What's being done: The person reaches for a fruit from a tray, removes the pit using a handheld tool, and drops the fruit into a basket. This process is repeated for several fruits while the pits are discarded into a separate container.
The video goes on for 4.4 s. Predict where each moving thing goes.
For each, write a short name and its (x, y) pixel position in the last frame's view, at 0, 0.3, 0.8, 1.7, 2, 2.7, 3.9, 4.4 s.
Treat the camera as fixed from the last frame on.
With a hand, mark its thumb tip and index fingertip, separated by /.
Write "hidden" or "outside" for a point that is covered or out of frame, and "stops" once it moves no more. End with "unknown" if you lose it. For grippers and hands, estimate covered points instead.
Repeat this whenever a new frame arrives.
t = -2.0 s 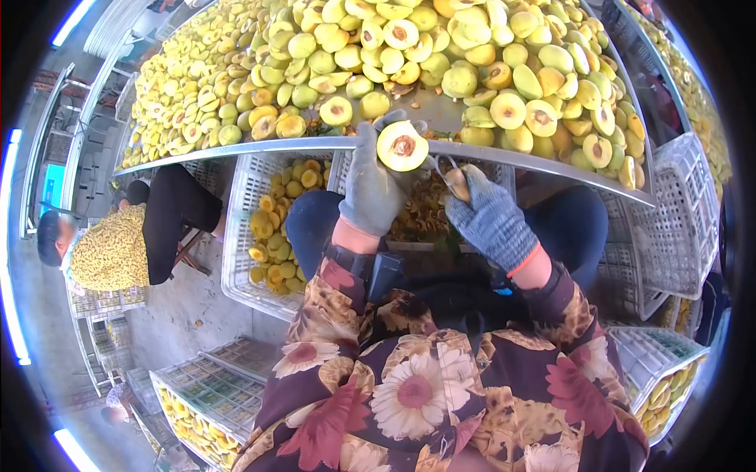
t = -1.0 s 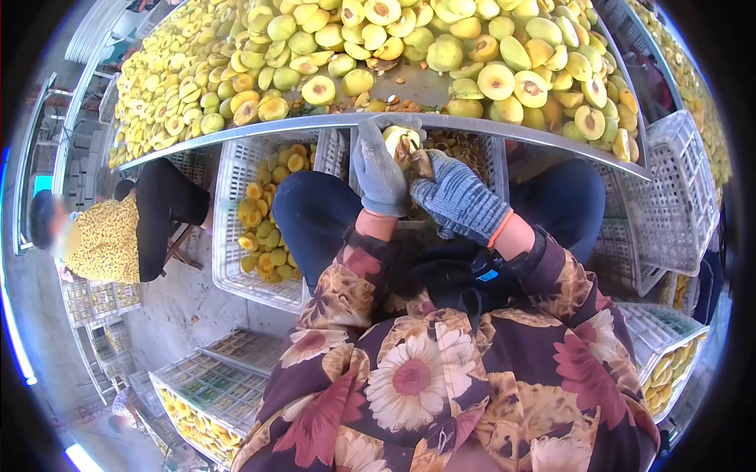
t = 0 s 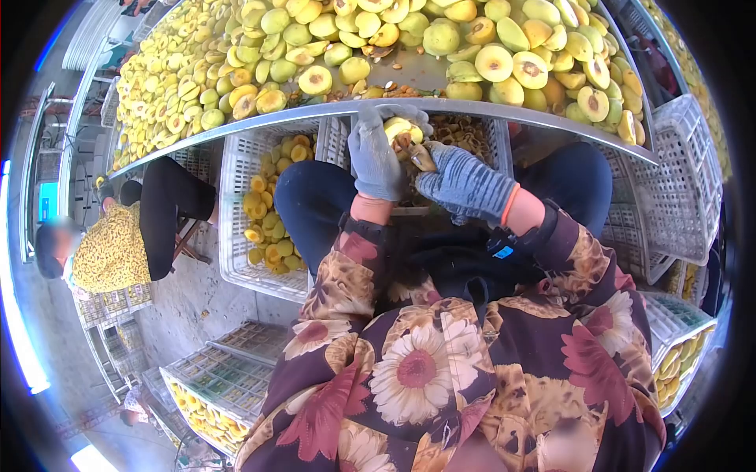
wooden-handled pitting tool: (421, 157) (421, 159) (427, 158) (467, 180) (461, 180) (468, 168) (424, 144) (438, 142)
yellow peach half: (403, 135) (407, 135) (417, 126) hidden hidden hidden hidden hidden
yellow peach half: (354, 70) (354, 70) (354, 70) (354, 70) (359, 70) (362, 63) (410, 123) (429, 111)
left hand: (382, 108)/(415, 117) (362, 106)/(411, 114) (375, 94)/(427, 101) (364, 71)/(338, 52) (360, 73)/(333, 53) (363, 63)/(353, 48) (381, 95)/(411, 106) (400, 78)/(445, 95)
right hand: (417, 178)/(421, 169) (420, 186)/(421, 183) (441, 176)/(426, 187) (469, 195)/(472, 178) (467, 194)/(467, 178) (469, 181)/(475, 162) (417, 167)/(420, 169) (448, 163)/(431, 169)

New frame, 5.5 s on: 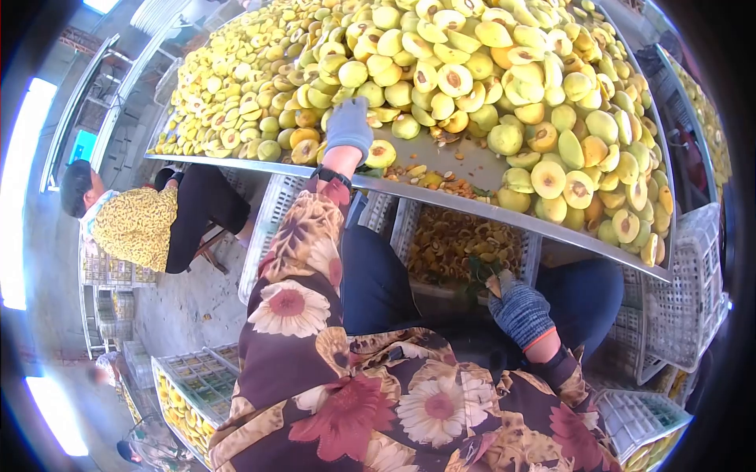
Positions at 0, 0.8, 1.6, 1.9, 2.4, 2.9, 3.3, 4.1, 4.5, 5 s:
wooden-handled pitting tool: (494, 284) (482, 286) (509, 238) (507, 251) (491, 244) (468, 267) (461, 263) (463, 268) (460, 280) (469, 276)
yellow peach half: hidden hidden (472, 238) (463, 265) (464, 241) (443, 254) (442, 255) (446, 263) (448, 259) (474, 238)
left hand: (365, 121)/(361, 105) (348, 103)/(333, 94) (437, 230)/(464, 207) (449, 272)/(490, 237) (410, 213)/(457, 205) (394, 212)/(456, 225) (399, 210)/(456, 229) (413, 214)/(469, 237) (432, 197)/(475, 249) (459, 179)/(502, 228)
right hand: (492, 290)/(502, 284) (481, 293)/(491, 284) (498, 252)/(493, 248) (490, 270)/(488, 256) (486, 251)/(480, 258) (460, 282)/(477, 254) (458, 284)/(462, 254) (457, 286)/(468, 261) (452, 306)/(447, 300) (478, 298)/(461, 295)

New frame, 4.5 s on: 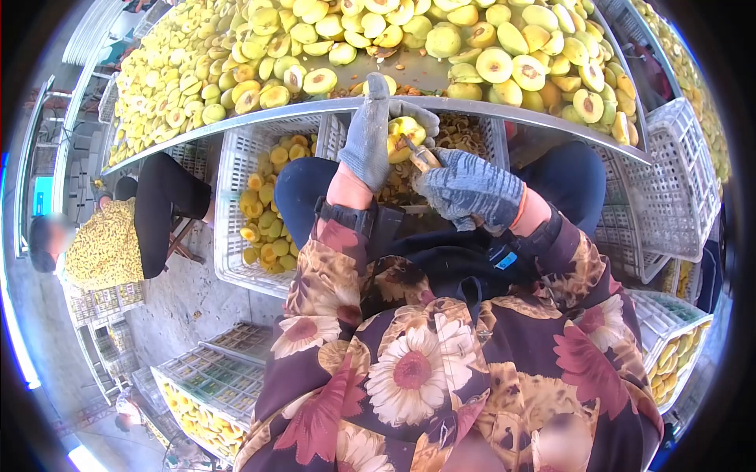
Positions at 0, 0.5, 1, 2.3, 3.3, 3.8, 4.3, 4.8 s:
wooden-handled pitting tool: (423, 158) (431, 153) (474, 122) (463, 120) (460, 116) (462, 131) (450, 152) (437, 174)
yellow peach half: (404, 138) (425, 113) (442, 128) (439, 107) (443, 96) (440, 93) (421, 87) hidden
left hand: (369, 75)/(431, 126) (394, 57)/(453, 101) (456, 65)/(449, 86) (442, 98)/(447, 88) (439, 87)/(450, 78) (437, 85)/(450, 74) (415, 84)/(427, 63) (238, 143)/(231, 131)
right hand: (421, 185)/(415, 187) (448, 173)/(429, 176) (459, 136)/(463, 112) (470, 138)/(476, 126) (465, 132)/(466, 117) (466, 152)/(469, 136) (472, 167)/(473, 151) (445, 186)/(452, 170)

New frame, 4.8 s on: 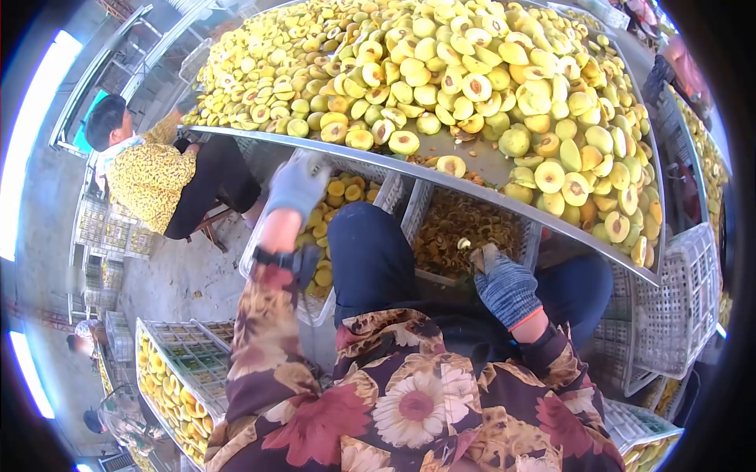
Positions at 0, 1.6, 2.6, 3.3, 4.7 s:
wooden-handled pitting tool: (477, 256) hidden (451, 201) (444, 206) (464, 228)
yellow peach half: hidden (449, 176) (435, 184) (433, 188) (452, 200)
left hand: (324, 169)/(320, 156) (427, 155)/(460, 164) (444, 175)/(441, 167) (436, 171)/(445, 170) (426, 166)/(465, 180)
right hand: (480, 268)/(490, 257) (513, 252)/(505, 251) (442, 212)/(453, 196) (432, 217)/(444, 210) (459, 246)/(471, 233)

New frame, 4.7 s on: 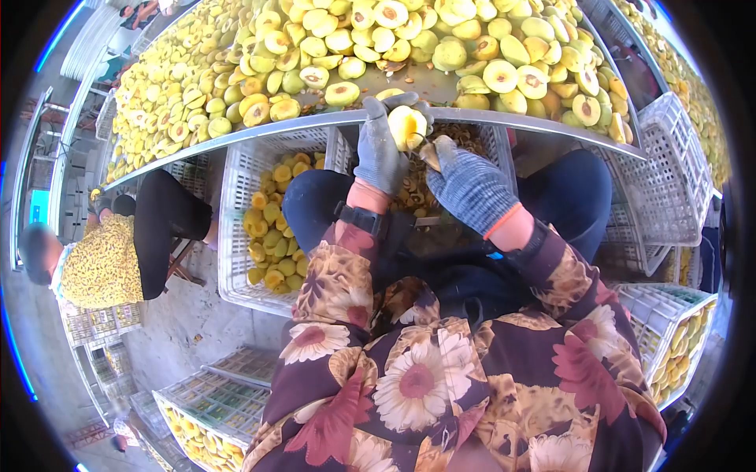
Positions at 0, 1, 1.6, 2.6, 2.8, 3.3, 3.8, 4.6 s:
wooden-handled pitting tool: (430, 155) (461, 193) (469, 119) (430, 127) (430, 134) (436, 149) (429, 152) (418, 161)
yellow peach half: (341, 93) (346, 87) (441, 120) hidden hidden (401, 129) (405, 132) (403, 150)
left hand: (364, 100)/(413, 102) (361, 97)/(328, 83) (456, 153)/(433, 90) (404, 125)/(418, 119) (409, 129)/(417, 122) (392, 123)/(409, 106) (399, 128)/(415, 114) (369, 122)/(406, 127)
right hand: (433, 176)/(440, 158) (463, 206)/(468, 191) (461, 130)/(455, 131) (423, 140)/(426, 114) (421, 141)/(421, 121) (428, 161)/(439, 145) (428, 167)/(438, 148) (413, 178)/(421, 156)

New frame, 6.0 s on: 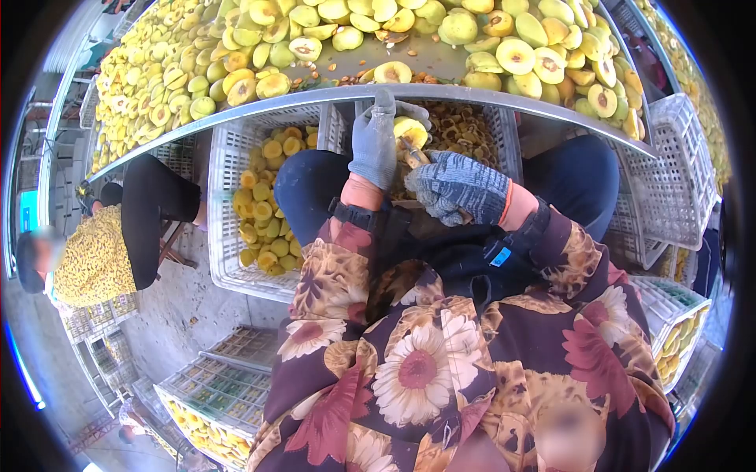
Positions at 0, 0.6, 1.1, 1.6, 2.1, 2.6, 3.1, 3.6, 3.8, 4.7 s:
wooden-handled pitting tool: (416, 158) (437, 141) (448, 161) (458, 181) (468, 147) (419, 119) (404, 119) (399, 137) (397, 138) (398, 149)
yellow peach half: (305, 48) (305, 48) (305, 48) (323, 47) (347, 47) (387, 109) (379, 112) (377, 119) (377, 120) (384, 127)
left hand: (379, 91)/(418, 117) (386, 94)/(416, 111) (312, 149)/(304, 147) (307, 52)/(294, 32) (349, 43)/(337, 30) (404, 112)/(389, 78) (392, 107)/(380, 84) (373, 103)/(380, 98) (351, 96)/(378, 96) (358, 89)/(390, 112)
right hand: (418, 189)/(410, 189) (454, 148)/(455, 140) (481, 175)/(482, 171) (462, 196)/(468, 176) (463, 164)/(472, 144) (418, 130)/(424, 111) (400, 137)/(413, 117) (396, 156)/(403, 136) (388, 159)/(395, 149) (394, 174)/(400, 163)

